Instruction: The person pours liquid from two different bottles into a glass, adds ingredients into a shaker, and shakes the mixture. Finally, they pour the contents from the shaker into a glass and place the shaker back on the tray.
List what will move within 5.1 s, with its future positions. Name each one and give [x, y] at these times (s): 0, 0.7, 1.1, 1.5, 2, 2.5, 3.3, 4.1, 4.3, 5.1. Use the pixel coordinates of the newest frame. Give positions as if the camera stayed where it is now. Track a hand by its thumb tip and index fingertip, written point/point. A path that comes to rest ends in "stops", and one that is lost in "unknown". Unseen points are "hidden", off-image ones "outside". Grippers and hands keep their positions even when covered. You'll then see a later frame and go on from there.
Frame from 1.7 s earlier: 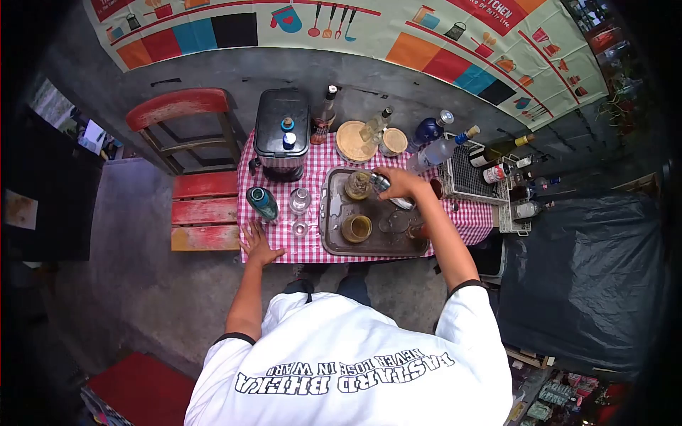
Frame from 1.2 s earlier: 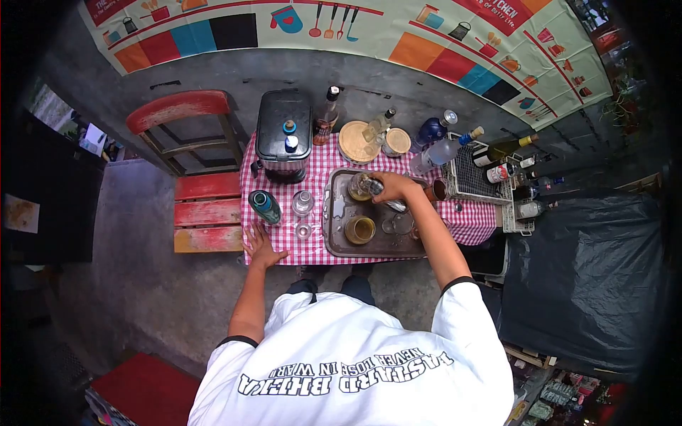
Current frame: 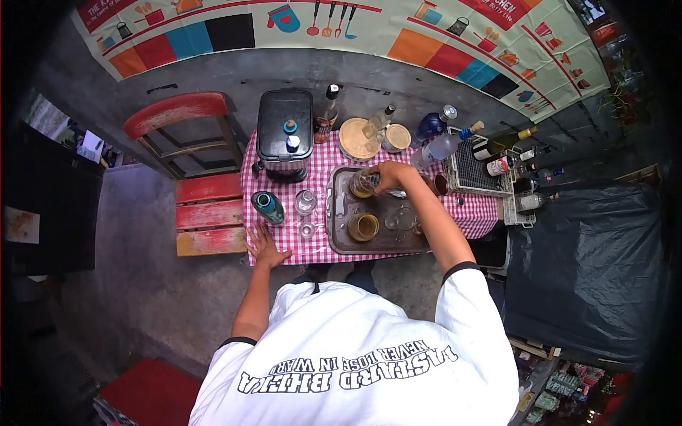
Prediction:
steel cocktail shaker cup: [395, 191] [390, 188] [392, 188] [394, 185] [412, 209] [406, 241] [435, 228] [452, 246] [444, 248] [357, 277]
steel shaker strainer lid: [371, 181] [366, 178] [367, 177] [372, 170] [400, 188] [400, 229] [429, 213] [452, 235] [446, 233] [367, 243]
small steel shaker cap: [460, 201] [460, 201] [460, 201] [460, 201] [460, 201] [460, 201] [453, 202] [469, 229] [463, 226] [382, 235]
left hand: [294, 253]/[261, 224] [294, 253]/[262, 224] [294, 254]/[261, 224] [291, 253]/[258, 232] [348, 263]/[324, 248] [420, 258]/[394, 222] [444, 242]/[430, 209] [451, 263]/[436, 224] [444, 266]/[429, 226] [356, 288]/[363, 237]
right hand: [379, 197]/[370, 174] [375, 194]/[365, 177] [377, 192]/[368, 175] [380, 188]/[371, 171] [404, 211]/[404, 173] [442, 244]/[446, 206] [450, 206]/[454, 196] [476, 236]/[473, 215] [469, 235]/[466, 213] [389, 246]/[380, 223]

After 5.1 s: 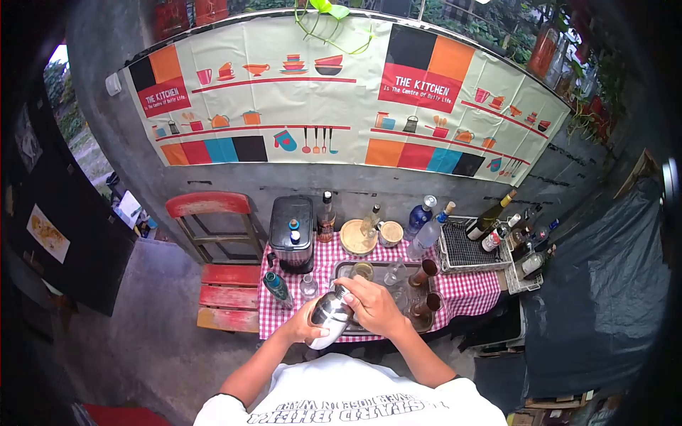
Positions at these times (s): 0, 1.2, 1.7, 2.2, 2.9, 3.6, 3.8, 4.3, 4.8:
steel cocktail shaker cup: [327, 325] [381, 304] [407, 295] [407, 292] [385, 297] [343, 289] stops
steel shaker strainer lid: [337, 301] [395, 287] [459, 283] [455, 279] stops
small steel shaker cap: [342, 291] [408, 279] [466, 276] [457, 278] stops
left hand: [327, 334]/[340, 302] [388, 329]/[374, 273] [421, 313]/[400, 271] [422, 305]/[405, 275] [391, 314]/[374, 283] [283, 327]/[266, 311] [283, 324]/[269, 307] [285, 328]/[277, 314] [285, 328]/[277, 315]
right hand: [345, 297]/[339, 282] [396, 296]/[393, 275] [468, 276]/[465, 274] [454, 284]/[464, 273] [393, 311]/[379, 278] [350, 301]/[342, 277] [350, 302]/[344, 276] [347, 302]/[342, 276] [346, 298]/[345, 272]

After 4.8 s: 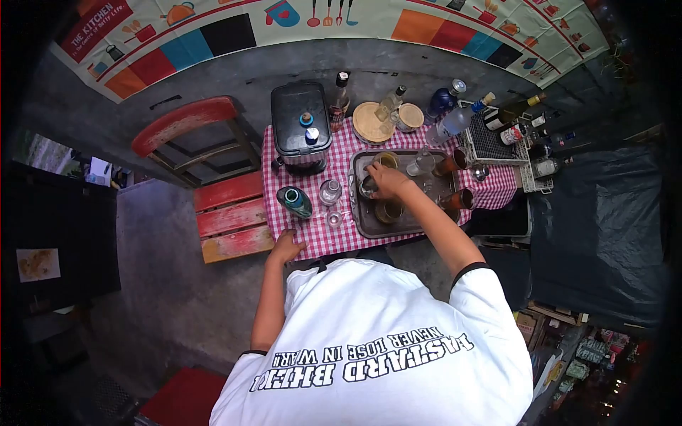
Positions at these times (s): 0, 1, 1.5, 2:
blue and silver bottle cap: [311, 135] [311, 135] [311, 135] [329, 153]
right hand: [374, 199]/[368, 168] [354, 215]/[354, 200] [315, 144]/[320, 121] [328, 160]/[332, 147]

